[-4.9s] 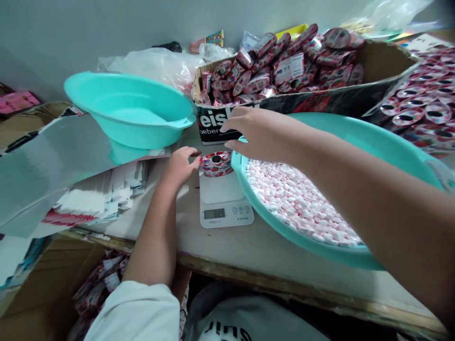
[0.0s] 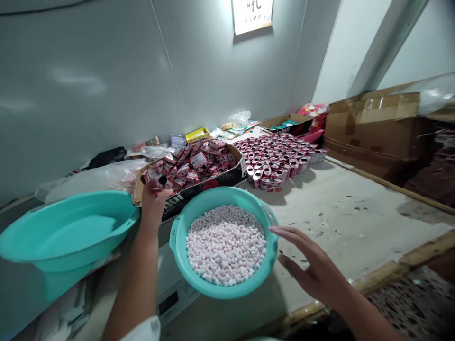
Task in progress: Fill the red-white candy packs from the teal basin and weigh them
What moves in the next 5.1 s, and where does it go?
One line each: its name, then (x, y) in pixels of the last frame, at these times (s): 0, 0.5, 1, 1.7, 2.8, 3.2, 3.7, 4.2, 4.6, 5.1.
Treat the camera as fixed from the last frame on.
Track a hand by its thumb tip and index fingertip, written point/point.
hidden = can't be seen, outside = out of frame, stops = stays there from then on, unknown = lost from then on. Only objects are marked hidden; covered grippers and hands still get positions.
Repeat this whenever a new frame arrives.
red-white candy pack: (161, 184) (191, 211) (198, 222) (201, 216) (203, 227) (202, 221) (193, 220) (192, 220) (196, 222) (198, 226)
left hand: (175, 190)/(167, 183) (202, 214)/(181, 205) (208, 220)/(197, 218) (209, 220)/(196, 218) (210, 229)/(206, 227) (206, 225)/(201, 219) (199, 225)/(193, 219) (199, 225)/(192, 217) (199, 228)/(195, 212) (200, 230)/(198, 220)
right hand: (280, 255)/(269, 232) (237, 270)/(217, 240) (233, 255)/(223, 239) (216, 202)/(216, 204) (201, 221)/(198, 219) (214, 199)/(218, 206) unknown

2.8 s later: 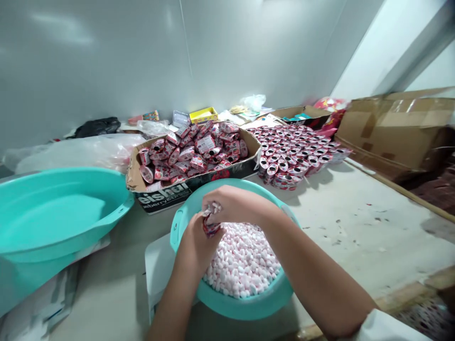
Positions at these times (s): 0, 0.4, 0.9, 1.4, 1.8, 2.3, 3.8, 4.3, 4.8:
red-white candy pack: (210, 224) (211, 218) (200, 216) (199, 216) (203, 218) (204, 223) (202, 216) (209, 216) (206, 218)
left hand: (219, 227)/(214, 224) (215, 223)/(210, 216) (207, 222)/(201, 215) (207, 223)/(199, 212) (206, 225)/(203, 207) (206, 227)/(205, 216) (209, 224)/(204, 210) (209, 227)/(209, 214) (207, 226)/(208, 214)
right hand: (213, 220)/(208, 216) (226, 193)/(229, 201) unknown

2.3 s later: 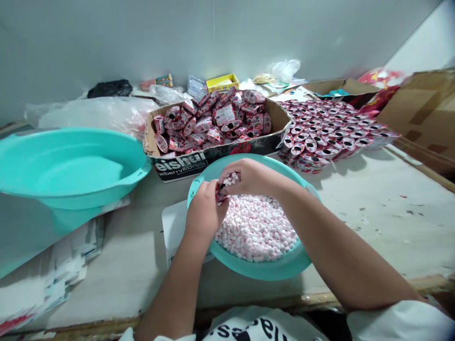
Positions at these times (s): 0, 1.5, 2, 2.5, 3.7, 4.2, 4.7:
red-white candy pack: (221, 193) (220, 186) (227, 187) (224, 189) hidden (230, 195) (229, 195)
right hand: (225, 190)/(220, 187) (243, 185)/(238, 182) (243, 213)/(226, 196) (243, 205)/(231, 197) unknown

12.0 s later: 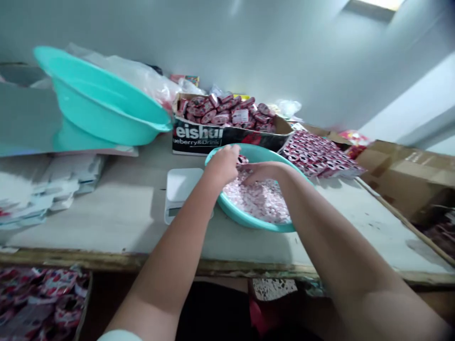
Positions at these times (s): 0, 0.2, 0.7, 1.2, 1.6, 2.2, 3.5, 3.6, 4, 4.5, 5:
red-white candy pack: (241, 163) (240, 162) (245, 163) (241, 160) (241, 162) (241, 162) (243, 162) (243, 162) (243, 162) (243, 160) (189, 151)
left hand: (230, 165)/(238, 151) (230, 167)/(236, 159) (238, 170)/(243, 163) (242, 167)/(241, 160) (240, 167)/(239, 161) (238, 167)/(236, 155) (240, 168)/(240, 154) (239, 168)/(240, 154) (239, 168)/(241, 156) (239, 163)/(236, 148) (189, 156)/(184, 140)
right hand: (244, 184)/(238, 171) (245, 186)/(238, 173) (252, 178)/(249, 174) (240, 156)/(239, 149) (241, 156)/(238, 150) (243, 152)/(238, 148) (250, 152)/(243, 152) unknown

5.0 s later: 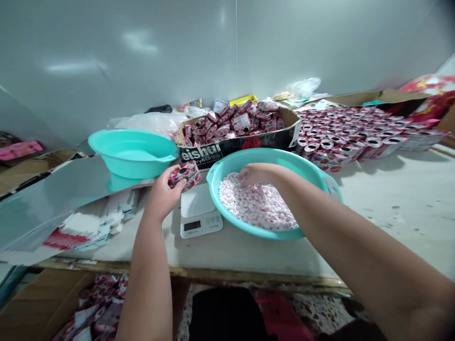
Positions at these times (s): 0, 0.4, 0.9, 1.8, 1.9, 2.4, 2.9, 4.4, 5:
red-white candy pack: (185, 176) (194, 194) stops
left hand: (186, 179)/(182, 167) (179, 159)/(177, 156) (174, 160)/(182, 169) (189, 168)/(190, 177) (190, 169)/(190, 179) (184, 169)/(183, 179) (186, 171)/(182, 182) (187, 173)/(186, 181) (186, 172)/(187, 178)
right hand: (245, 186)/(243, 181) (245, 189)/(239, 182) (247, 186)/(241, 180) (235, 172)/(234, 171) (230, 170)/(231, 169) (195, 177)/(196, 180) (197, 184)/(198, 187) (198, 182)/(199, 186) (199, 178)/(199, 180)

